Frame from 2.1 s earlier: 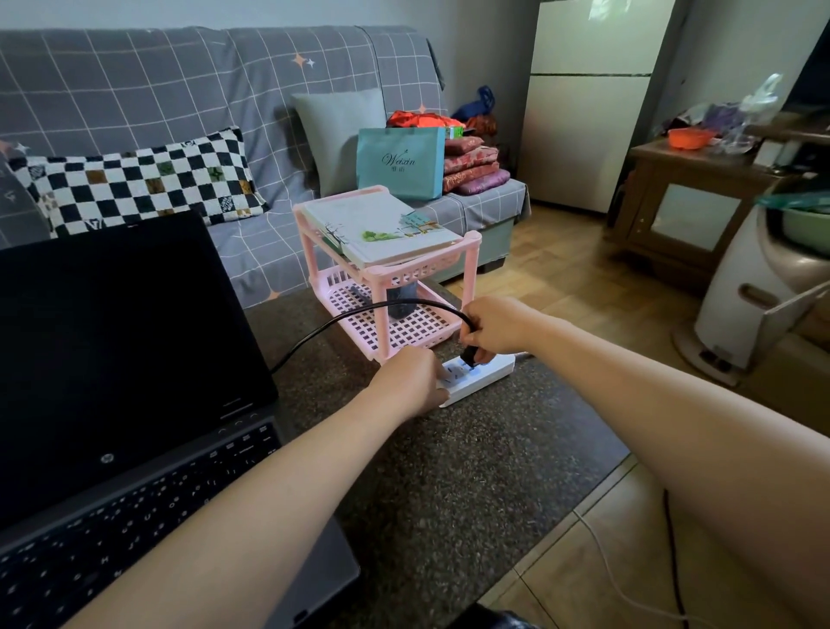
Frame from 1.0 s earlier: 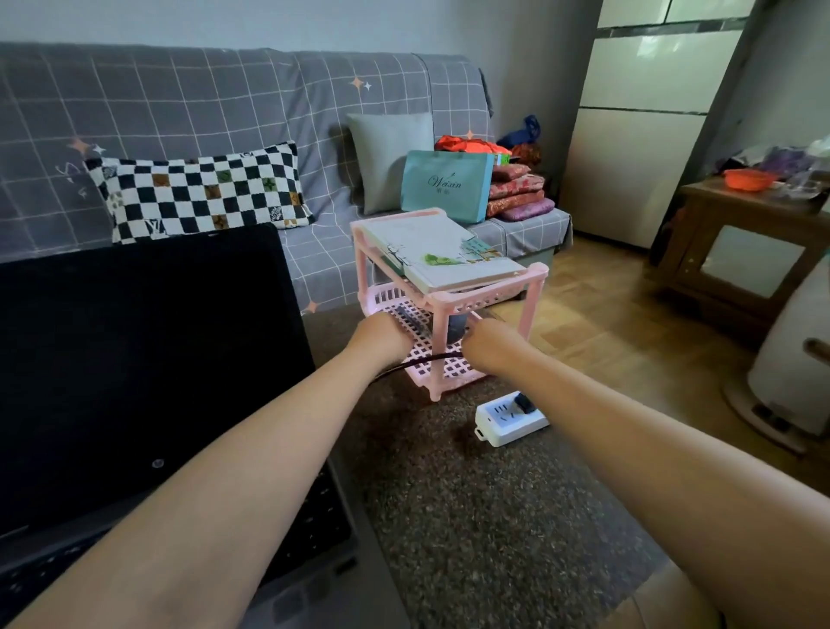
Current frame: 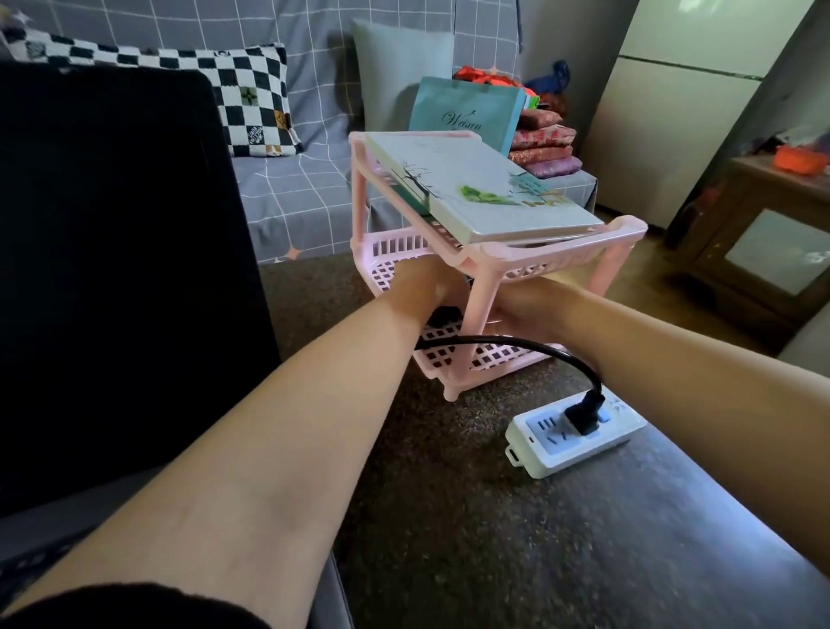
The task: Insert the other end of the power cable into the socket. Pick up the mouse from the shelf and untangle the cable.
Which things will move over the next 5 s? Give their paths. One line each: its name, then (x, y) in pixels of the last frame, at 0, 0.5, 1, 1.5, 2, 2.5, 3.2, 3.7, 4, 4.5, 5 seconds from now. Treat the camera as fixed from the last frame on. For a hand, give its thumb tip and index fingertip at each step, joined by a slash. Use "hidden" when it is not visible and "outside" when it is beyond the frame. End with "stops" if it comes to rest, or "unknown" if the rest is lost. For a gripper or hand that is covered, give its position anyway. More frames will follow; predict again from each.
black wired mouse: (445, 313) (438, 304) (417, 295) (414, 355) hidden hidden hidden hidden hidden hidden hidden
left hand: (458, 290)/(445, 286) (455, 293)/(458, 299) (446, 266)/(432, 277) (466, 282)/(411, 302) unknown
right hand: (472, 314)/(455, 303) (472, 297)/(476, 277) (495, 313)/(474, 293) (536, 340)/(504, 318) unknown

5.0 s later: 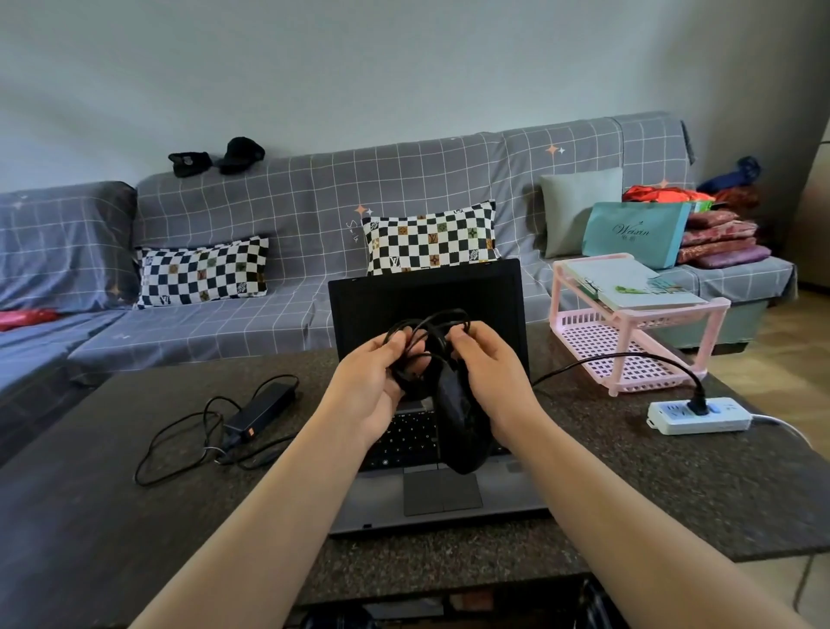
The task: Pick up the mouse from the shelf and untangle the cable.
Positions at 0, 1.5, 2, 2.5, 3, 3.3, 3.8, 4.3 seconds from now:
black wired mouse: (460, 418) (429, 372) (411, 369) (397, 366) (480, 436) (490, 435) (498, 448) (500, 456)
left hand: (404, 337)/(420, 329) (386, 364)/(402, 375) (386, 364)/(410, 383) (388, 376)/(416, 401) (374, 351)/(401, 340) (362, 329)/(391, 337) (399, 372)/(412, 359) (381, 366)/(390, 391)
right hand: (452, 328)/(438, 343) (408, 370)/(421, 350) (421, 357)/(397, 312) (417, 379)/(416, 371) (423, 345)/(414, 384) (424, 357)/(422, 398) (419, 351)/(420, 383) (408, 366)/(430, 421)

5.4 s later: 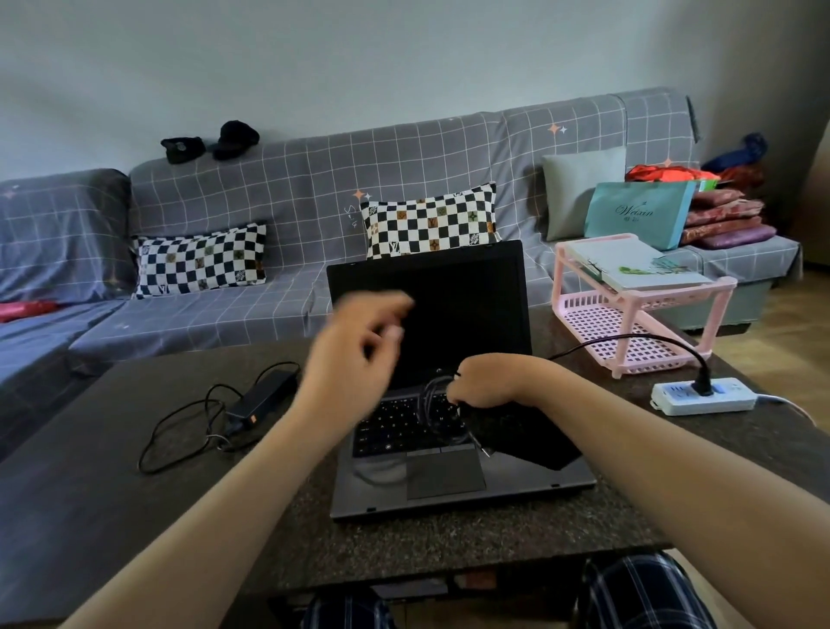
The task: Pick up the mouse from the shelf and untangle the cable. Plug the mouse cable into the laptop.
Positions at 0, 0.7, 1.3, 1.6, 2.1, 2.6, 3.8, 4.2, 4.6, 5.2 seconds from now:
black wired mouse: (521, 433) (446, 396) (519, 421) (537, 411) (637, 403) (612, 442) (616, 435) stops
left hand: (389, 327)/(403, 283) (406, 363)/(423, 361) (365, 342)/(381, 345) (348, 344)/(363, 341) (304, 333)/(309, 355) (349, 347)/(360, 331) (241, 308)/(252, 281) (200, 323)/(229, 301) (340, 368)/(345, 317) (299, 275)/(312, 277)
right hand: (451, 389)/(471, 409) (425, 363)/(413, 349) (469, 329)/(456, 383) (464, 354)/(474, 383) (587, 347)/(594, 363) (582, 387)/(605, 395) (288, 419)/(296, 387) (332, 386)/(330, 411) (339, 344)/(344, 354) (481, 272)/(482, 282)

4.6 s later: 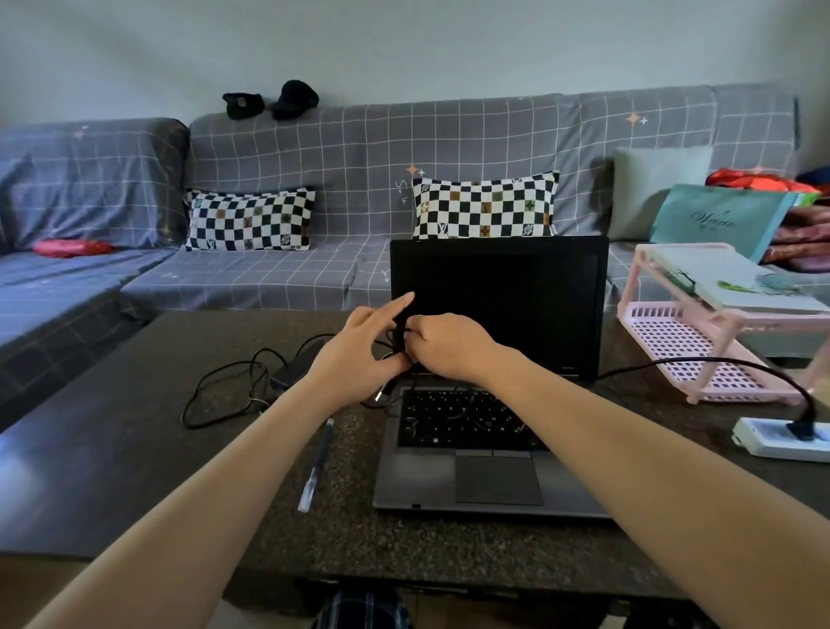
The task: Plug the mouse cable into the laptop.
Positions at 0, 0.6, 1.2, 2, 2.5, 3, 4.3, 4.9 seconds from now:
left hand: (405, 353)/(415, 298) (369, 246)/(381, 250) (472, 200)/(482, 198) (365, 269)/(369, 270) (347, 303)/(364, 278) (306, 345)/(318, 329) (372, 399)/(380, 389) (380, 396)/(382, 385)
right hand: (405, 326)/(406, 338) (571, 267)/(570, 279) (665, 202)/(666, 191) (477, 243)/(465, 233) (400, 289)/(379, 272) (335, 367)/(330, 370) (400, 378)/(389, 381) (398, 378)/(391, 380)

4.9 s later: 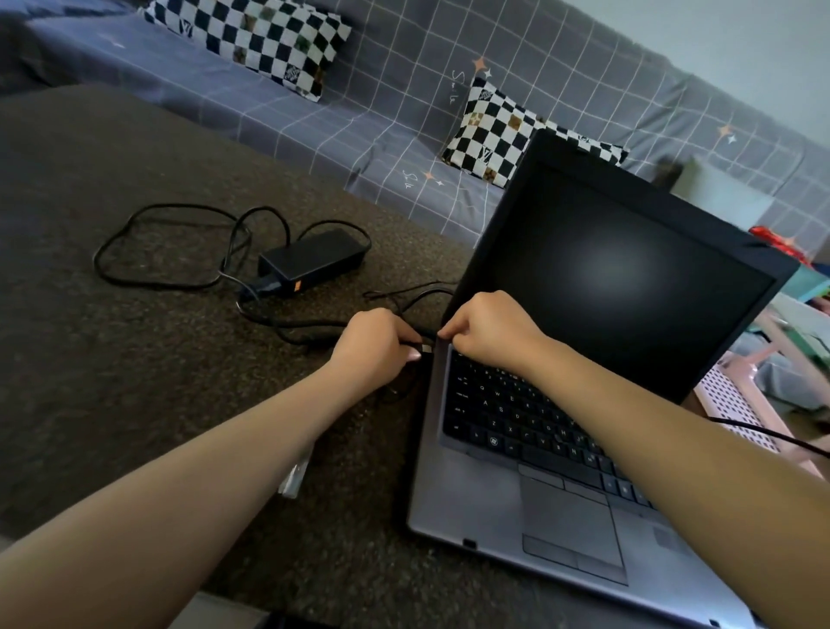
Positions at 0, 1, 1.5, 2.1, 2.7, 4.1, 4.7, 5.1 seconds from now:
left hand: (418, 346)/(418, 329) (416, 353)/(430, 343) (412, 347)/(416, 335) (422, 351)/(424, 338) (424, 360)/(427, 345) (419, 336)/(424, 346) (428, 344)/(433, 351) unknown
right hand: (454, 333)/(437, 329) (447, 343)/(433, 332) (444, 338)/(431, 337) (449, 347)/(434, 341) (450, 349)/(436, 346) (451, 352)/(435, 347) (447, 352)/(432, 354) (457, 353)/(438, 361)

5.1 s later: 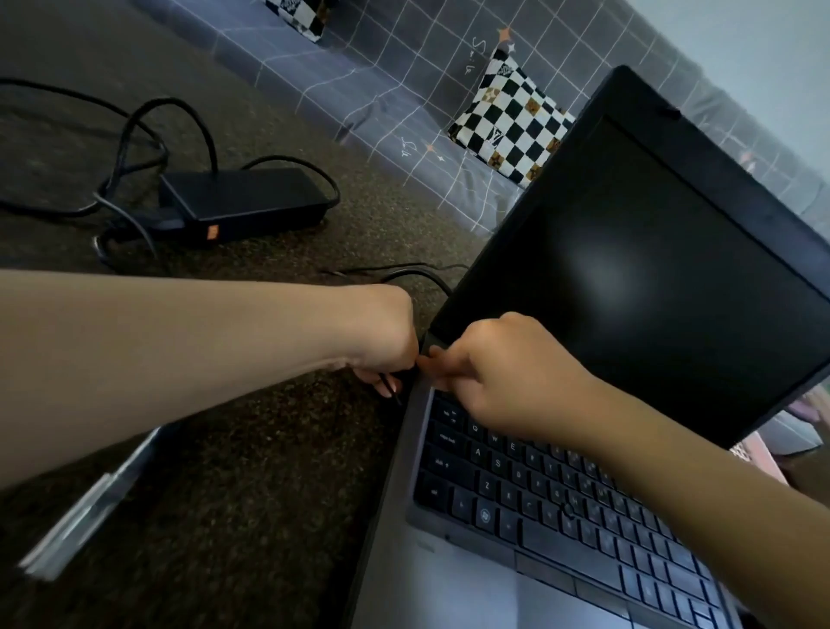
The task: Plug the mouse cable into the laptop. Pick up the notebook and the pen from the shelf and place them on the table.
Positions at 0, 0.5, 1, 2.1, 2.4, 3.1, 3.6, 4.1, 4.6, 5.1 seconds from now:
black pen with clear cap: (104, 493) (104, 493) (104, 493) (104, 493) (104, 493) (104, 493) (104, 493) (181, 365) (104, 428) (209, 428)
white illustrated notebook: hidden outside outside outside outside (749, 330) (424, 363) (322, 470) (176, 474) (174, 457)
right hand: (430, 360)/(402, 368) (491, 387)/(445, 366) outside outside outside outside (571, 509)/(597, 394) (456, 563)/(479, 448) outside/(312, 509) (212, 618)/(251, 485)

